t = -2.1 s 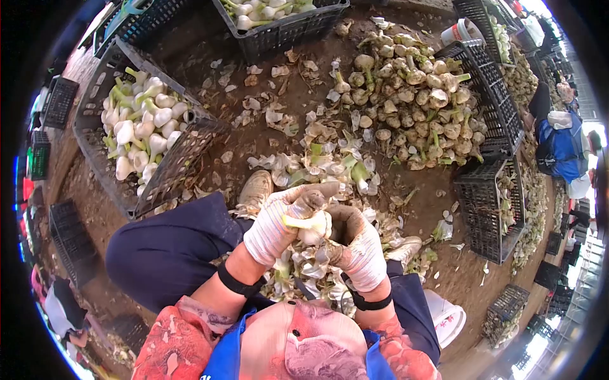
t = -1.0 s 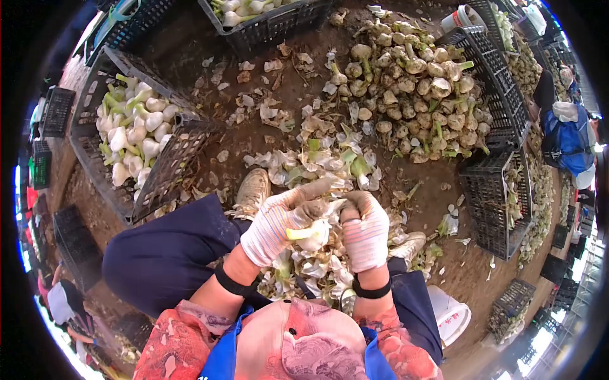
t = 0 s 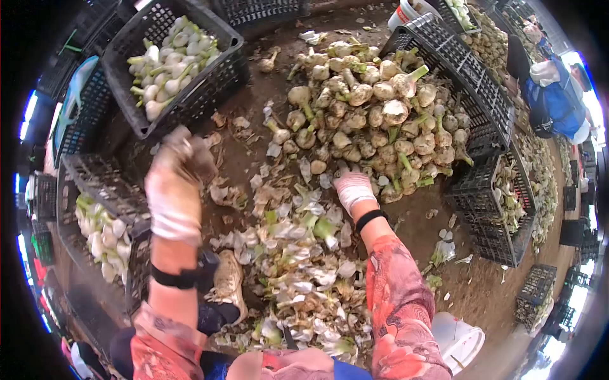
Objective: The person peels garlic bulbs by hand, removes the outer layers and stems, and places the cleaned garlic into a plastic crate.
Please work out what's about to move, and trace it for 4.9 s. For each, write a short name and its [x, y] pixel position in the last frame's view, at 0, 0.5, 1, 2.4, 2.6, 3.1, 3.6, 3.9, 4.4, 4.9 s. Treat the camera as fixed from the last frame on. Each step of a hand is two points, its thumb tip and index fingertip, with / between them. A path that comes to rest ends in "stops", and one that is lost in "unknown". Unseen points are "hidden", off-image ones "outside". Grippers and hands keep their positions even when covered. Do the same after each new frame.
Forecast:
garlic bulb with thin stem: hidden [298, 209] [306, 215] [311, 219] [310, 219] [313, 226] [315, 221] [315, 218] [314, 223] [304, 219]
left hand: [177, 140]/[188, 133] [309, 220]/[294, 187] [316, 236]/[307, 189] [298, 224]/[300, 214] [296, 215]/[295, 209] [300, 221]/[300, 215] [269, 203]/[273, 199] [308, 217]/[299, 211] [311, 230]/[314, 207] [305, 216]/[308, 208]
right hand: [340, 180]/[344, 175] [311, 211]/[306, 201] [318, 216]/[309, 211] [316, 230]/[313, 206] [313, 233]/[311, 208] [316, 240]/[313, 213] [316, 236]/[306, 209] [315, 235]/[315, 203] [312, 236]/[297, 231] [315, 229]/[314, 211]

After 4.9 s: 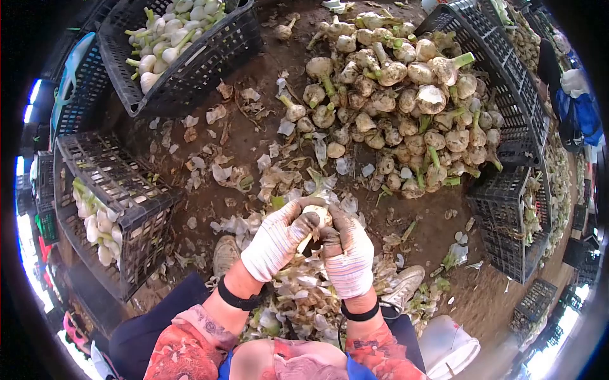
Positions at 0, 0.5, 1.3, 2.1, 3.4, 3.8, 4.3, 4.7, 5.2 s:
small round garlic bulb: [335, 150] [335, 150] [335, 150] [335, 147] [312, 225] [309, 211] [312, 233] [320, 216] [313, 216]
left hand: [318, 219]/[322, 205] [311, 215]/[321, 211] [311, 240]/[312, 196] [86, 211]/[87, 187] [327, 245]/[310, 184] [318, 222]/[309, 202] [322, 248]/[317, 203] [307, 227]/[309, 206] [296, 211]/[298, 212]
right hand: [327, 230]/[329, 209] [331, 223]/[323, 211] [320, 233]/[319, 216] [341, 166]/[336, 152] [322, 227]/[311, 211] [330, 225]/[323, 206] [317, 225]/[323, 204] [325, 227]/[324, 200] [319, 231]/[319, 201]

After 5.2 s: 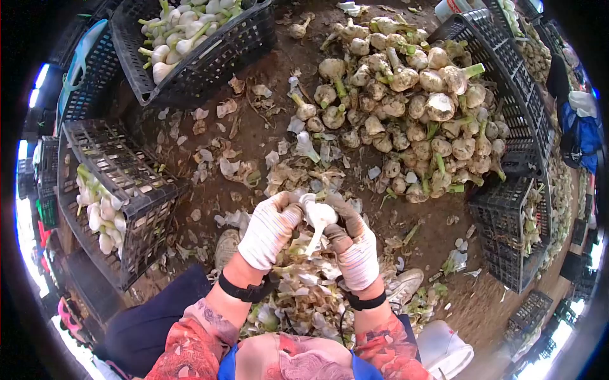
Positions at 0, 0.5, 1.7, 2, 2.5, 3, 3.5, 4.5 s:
garlic bulb with thick stem: [333, 117] [333, 117] [304, 178] [308, 199] [312, 213] [316, 209] [325, 225] [325, 210]
left hand: [304, 209]/[306, 210] [252, 183]/[265, 174] [307, 210]/[289, 164] [323, 224]/[304, 176] [321, 234]/[311, 186] [324, 222]/[320, 191] [332, 258]/[334, 193] [262, 182]/[275, 185]
right hand: [325, 229]/[327, 200] [319, 239]/[305, 214] [331, 170]/[329, 159] [320, 199]/[323, 180] [331, 217]/[325, 197] [338, 214]/[336, 202] [322, 226]/[329, 194] [323, 227]/[327, 196]

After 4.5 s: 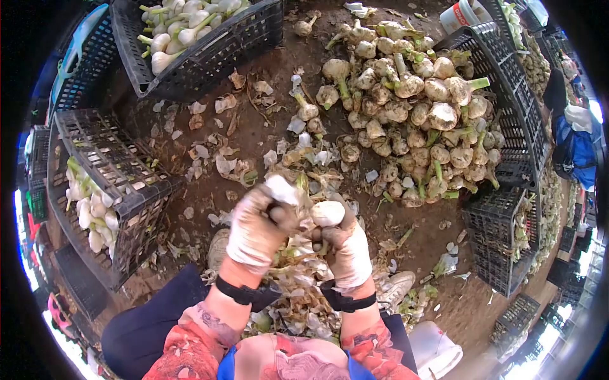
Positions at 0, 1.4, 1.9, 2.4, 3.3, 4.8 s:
garlic bulb with long stem: [350, 152] [356, 147] [312, 207] [327, 222] [327, 224] [338, 220]
left hand: [267, 184]/[279, 188] [288, 203]/[289, 191] [324, 226]/[312, 182] [333, 250]/[332, 193] [334, 249]/[327, 194] [326, 232]/[327, 203]
right hand: [326, 232]/[329, 200] [347, 166]/[346, 145] [355, 216]/[359, 195] [342, 227]/[333, 215] [339, 229]/[332, 210] [339, 233]/[340, 208]

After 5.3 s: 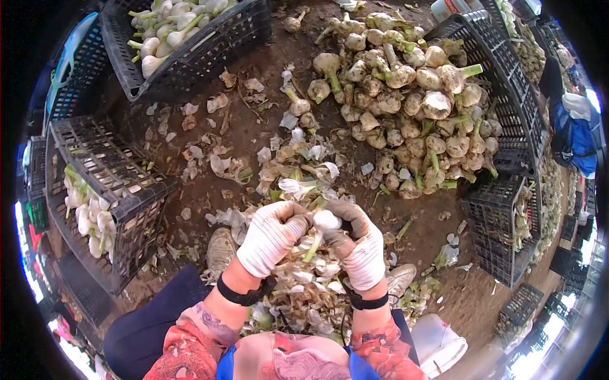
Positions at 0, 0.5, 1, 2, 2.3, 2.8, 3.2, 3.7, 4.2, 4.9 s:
garlic bulb with long stem: [325, 221] [332, 220] [205, 73] hidden hidden hidden hidden hidden hidden hidden
small dirty garlic bulb: [307, 121] [307, 121] [265, 185] [304, 197] [305, 205] [307, 207] [312, 202] [310, 224] [323, 211] [323, 208]
left hand: [309, 221]/[310, 223] [247, 178]/[254, 186] [266, 186]/[271, 183] [290, 221]/[302, 175] [296, 225]/[306, 181] [315, 224]/[305, 176] [299, 208]/[291, 169] [304, 225]/[319, 200] [305, 226]/[318, 197] [312, 218]/[312, 202]
right hand: [325, 230]/[329, 207] [332, 237]/[322, 205] [267, 126]/[278, 93] [301, 198]/[302, 181] [312, 207]/[308, 198] [320, 208]/[312, 202] [322, 205]/[319, 198] [327, 202]/[325, 194] [321, 223]/[323, 200] [326, 221]/[331, 198]

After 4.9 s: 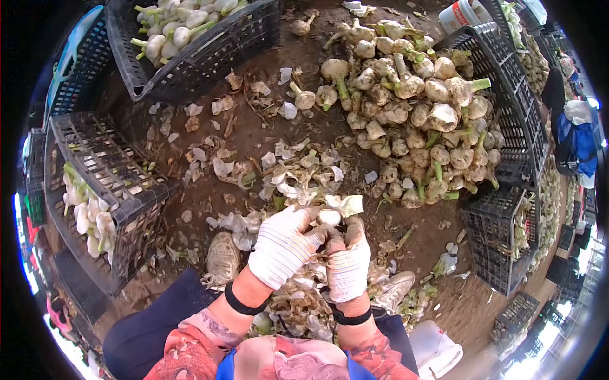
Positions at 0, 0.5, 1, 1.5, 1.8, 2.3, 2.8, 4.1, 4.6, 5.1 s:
small dirty garlic bulb: [328, 218] [327, 226] [313, 229] [327, 218] [325, 223] [295, 190] hidden hidden hidden hidden
garlic bulb with green stem: [326, 96] [326, 96] [326, 96] [326, 96] [326, 96] [326, 96] [323, 117] [328, 230] [315, 228] [341, 251]
left hand: [317, 228]/[318, 211] [313, 212]/[314, 205] [315, 218]/[305, 214] [319, 233]/[319, 218] [274, 193]/[282, 202] [265, 186]/[272, 193] [279, 193]/[273, 170] [342, 257]/[317, 186] [298, 206]/[324, 203] [357, 280]/[336, 213]
right hand: [332, 231]/[337, 208] [334, 234]/[328, 213] [310, 242]/[306, 222] [326, 236]/[332, 208] [325, 239]/[326, 209] [297, 214]/[299, 169] [334, 130]/[333, 120] [338, 237]/[323, 224] [326, 234]/[319, 217] [356, 241]/[350, 233]

